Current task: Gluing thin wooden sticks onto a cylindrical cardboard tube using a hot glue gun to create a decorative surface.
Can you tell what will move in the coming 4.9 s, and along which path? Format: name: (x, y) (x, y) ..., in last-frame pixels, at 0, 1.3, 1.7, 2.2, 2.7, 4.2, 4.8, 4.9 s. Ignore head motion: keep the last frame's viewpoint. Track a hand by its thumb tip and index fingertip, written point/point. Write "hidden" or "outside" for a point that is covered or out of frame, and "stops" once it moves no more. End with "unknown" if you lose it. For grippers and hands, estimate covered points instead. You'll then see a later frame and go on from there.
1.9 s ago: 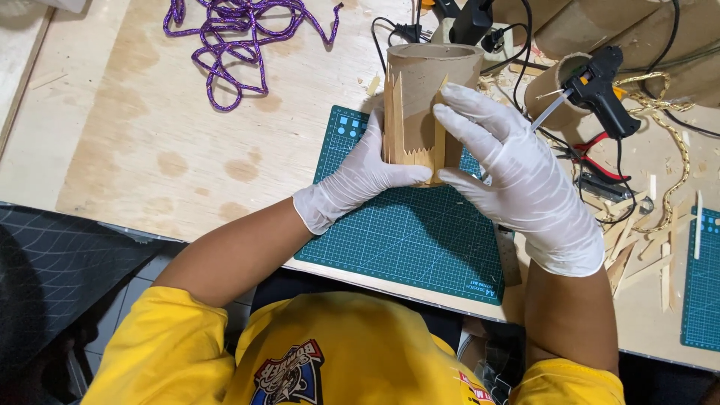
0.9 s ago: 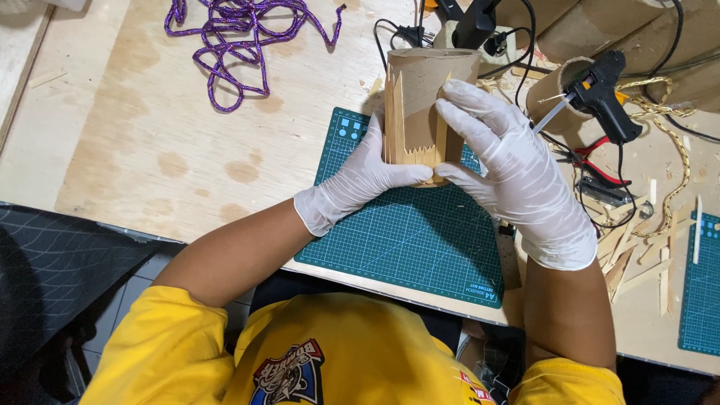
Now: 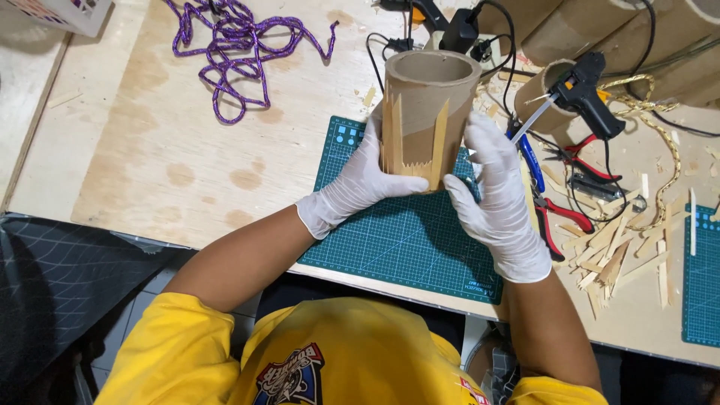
cardboard tube with wooden sticks: (428, 119) (411, 132) (411, 125) (406, 128) (412, 128) (408, 122) (418, 129) (419, 129)
black hot glue gun: (585, 93) (585, 93) (582, 89) (593, 97) (497, 172) (474, 179) (499, 164) (494, 166)
left hand: (426, 186)/(395, 103) (417, 187)/(420, 124) (402, 161)/(417, 122) (404, 164)/(407, 112) (421, 170)/(396, 110) (423, 158)/(387, 106) (424, 173)/(395, 111) (424, 174)/(394, 110)
right hand: (447, 174)/(473, 122) (473, 182)/(486, 139) (578, 128)/(610, 87) (571, 135)/(579, 98) (483, 198)/(472, 206) (448, 201)/(443, 196) (465, 175)/(462, 165) (464, 180)/(462, 173)

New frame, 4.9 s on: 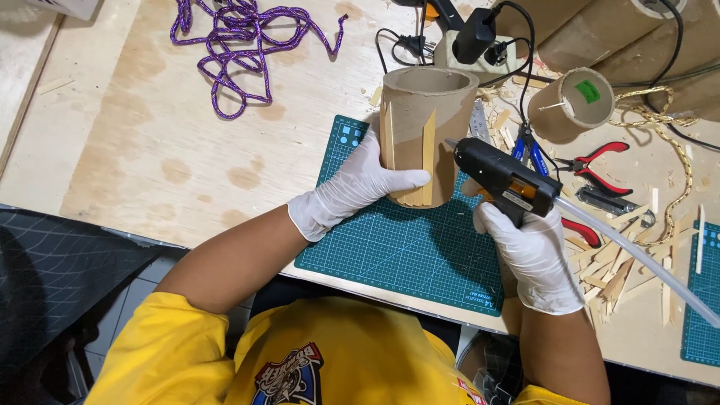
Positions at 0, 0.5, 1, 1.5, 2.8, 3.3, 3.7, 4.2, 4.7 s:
right hand: (471, 193)/(470, 186) (467, 197)/(463, 193) (464, 196)/(461, 183) (465, 201)/(465, 190) (467, 203)/(473, 191) (475, 201)/(476, 190) (472, 214)/(478, 197) (473, 213)/(481, 198) (474, 213)/(484, 200)

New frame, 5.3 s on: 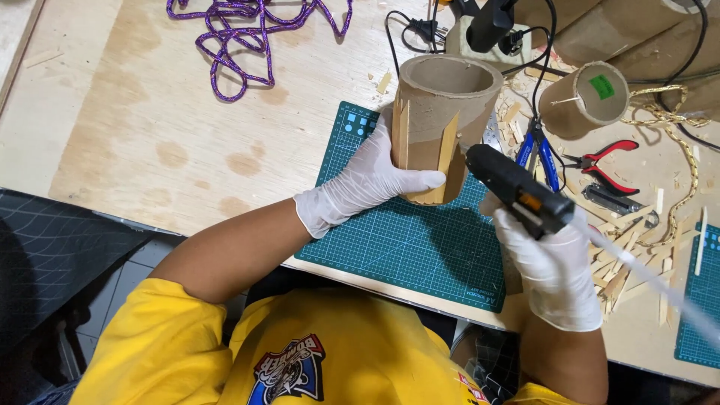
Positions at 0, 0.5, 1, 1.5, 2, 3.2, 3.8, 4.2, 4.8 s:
cardboard tube with wooden sticks: (443, 127) (427, 123) (431, 124) (432, 126) (432, 125) (431, 125) (434, 114) (408, 98) (398, 84)
black hot glue gun: (518, 191) (499, 233) (490, 226) (488, 225) (488, 225) (489, 224) (472, 230) (545, 170) (624, 103)
left hand: (441, 178)/(416, 109) (440, 162)/(412, 103) (430, 168)/(405, 113) (431, 169)/(406, 113) (438, 168)/(413, 110) (436, 168)/(412, 113) (436, 177)/(414, 107) (420, 154)/(402, 86) (413, 136)/(396, 88)
right hand: (494, 212)/(495, 196) (462, 244)/(465, 238) (462, 237)/(464, 231) (458, 235)/(467, 230) (457, 234)/(465, 235) (458, 236)/(471, 233) (464, 257)/(479, 230) (551, 204)/(559, 163) (625, 136)/(681, 100)

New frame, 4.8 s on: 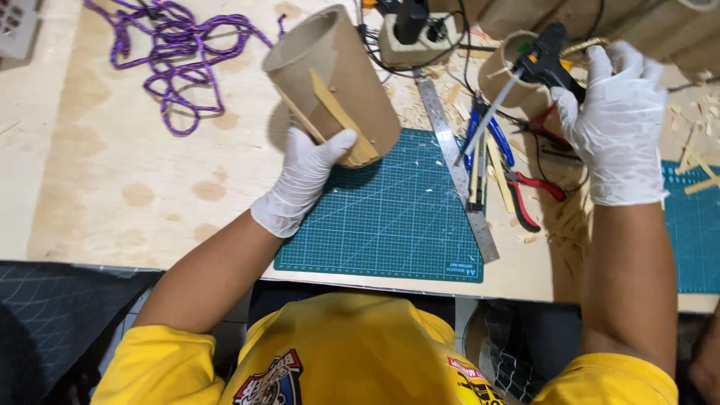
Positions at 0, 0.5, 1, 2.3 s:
cardboard tube with wooden sticks: (332, 88) (344, 96) (349, 102) (367, 122)
left hand: (355, 132)/(333, 92) (362, 143)/(337, 96) (365, 148)/(343, 101) (376, 163)/(362, 105)
right hand: (556, 94)/(594, 52) (615, 211)/(615, 201) (605, 189)/(606, 174) (575, 179)/(586, 176)

